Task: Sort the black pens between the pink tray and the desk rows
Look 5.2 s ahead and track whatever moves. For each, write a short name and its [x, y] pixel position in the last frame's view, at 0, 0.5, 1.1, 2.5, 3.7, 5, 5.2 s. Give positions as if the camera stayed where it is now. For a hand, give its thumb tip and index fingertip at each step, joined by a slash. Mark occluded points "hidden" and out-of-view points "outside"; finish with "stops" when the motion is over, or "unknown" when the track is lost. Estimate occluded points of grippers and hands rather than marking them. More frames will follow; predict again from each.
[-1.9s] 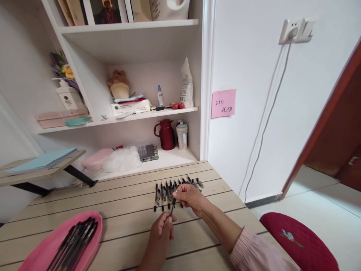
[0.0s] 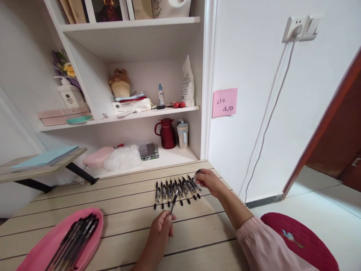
black gel pen: [173, 204] [173, 204] [171, 207] [72, 229] hidden hidden hidden
black gel pen: hidden hidden hidden [193, 191] [172, 185] [169, 212] [169, 212]
clear and black pen cap: [197, 175] [180, 183] [175, 195] hidden hidden hidden hidden
left hand: [173, 215]/[175, 221] [172, 215]/[175, 221] [172, 217]/[175, 223] [77, 225]/[78, 223] [155, 206]/[159, 202] [172, 218]/[173, 227] [171, 218]/[174, 227]
right hand: [196, 177]/[197, 179] [178, 184]/[178, 181] [172, 200]/[172, 195] [201, 181]/[201, 185] [181, 198]/[184, 202] [175, 186]/[176, 187] [173, 189]/[174, 189]

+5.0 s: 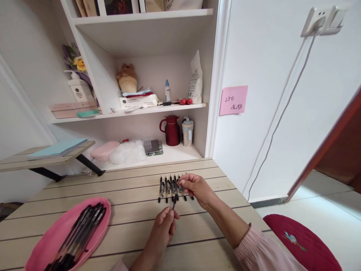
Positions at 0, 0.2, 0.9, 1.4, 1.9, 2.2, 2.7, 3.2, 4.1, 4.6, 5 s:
clear and black pen cap: hidden hidden [199, 180] [199, 180] [199, 180] [199, 180] [199, 180] [199, 180] [188, 176] [182, 181] [177, 192]
right hand: [180, 181]/[181, 181] [179, 183]/[179, 183] [174, 190]/[178, 193] [174, 192]/[177, 192] [175, 190]/[178, 192] [175, 191]/[178, 193] [175, 191]/[176, 192] [179, 187]/[179, 188] [187, 179]/[189, 178] [181, 181]/[181, 176] [173, 196]/[174, 192]

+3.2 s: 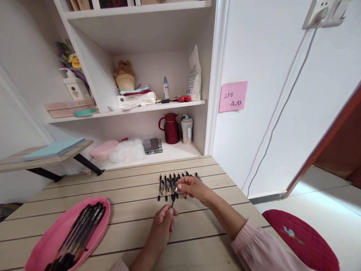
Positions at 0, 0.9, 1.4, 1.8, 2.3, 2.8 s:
black gel pen: [173, 202] [174, 202] [174, 201] [173, 202] [173, 203] [113, 198]
clear and black pen cap: [198, 177] [187, 174] [181, 179] [176, 191] [175, 194] hidden
left hand: [176, 209]/[176, 217] [175, 210]/[177, 218] [175, 209]/[177, 218] [174, 209]/[176, 218] [174, 211]/[176, 217] [111, 208]/[115, 207]
right hand: [179, 185]/[178, 186] [186, 177]/[188, 176] [181, 179]/[180, 174] [172, 195]/[173, 190] [171, 196]/[174, 193] [173, 241]/[183, 242]

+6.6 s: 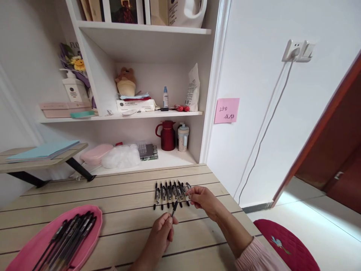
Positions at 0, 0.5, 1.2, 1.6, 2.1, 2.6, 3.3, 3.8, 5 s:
right hand: [189, 196]/[188, 195] [182, 196]/[182, 197] [180, 199]/[182, 200] [178, 199]/[182, 203] [179, 201]/[178, 200] [179, 201]/[179, 202] [179, 202]/[180, 204] [180, 201]/[180, 203] [181, 186]/[181, 184]

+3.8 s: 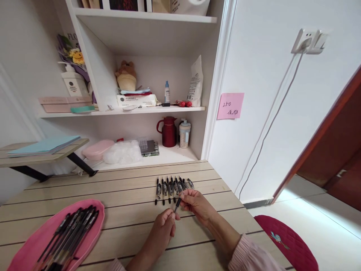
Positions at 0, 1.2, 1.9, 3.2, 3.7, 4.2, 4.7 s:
black gel pen: hidden hidden hidden [186, 190] [184, 185] [160, 200] [170, 199]
clear and black pen cap: [191, 184] [185, 181] [178, 194] hidden hidden hidden hidden
right hand: [181, 197]/[182, 199] [183, 182]/[183, 180] [174, 199]/[175, 197] [191, 196]/[193, 200] [190, 197]/[190, 202] [190, 191]/[192, 188] [193, 195]/[189, 191]

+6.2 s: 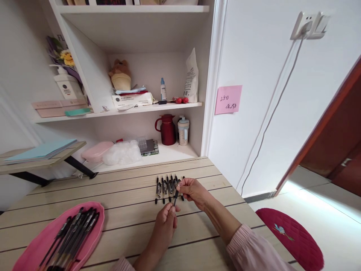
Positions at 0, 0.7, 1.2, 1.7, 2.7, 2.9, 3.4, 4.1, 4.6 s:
clear and black pen cap: hidden [184, 179] [184, 179] [184, 179] [184, 179] [185, 179] [179, 175] [172, 185] [172, 186]
right hand: [176, 188]/[181, 188] [177, 185]/[178, 188] [177, 185]/[177, 188] [178, 185]/[179, 188] [188, 182]/[188, 180] [187, 184]/[187, 179] [179, 176]/[179, 172] [171, 187]/[172, 186] [169, 190]/[171, 189]

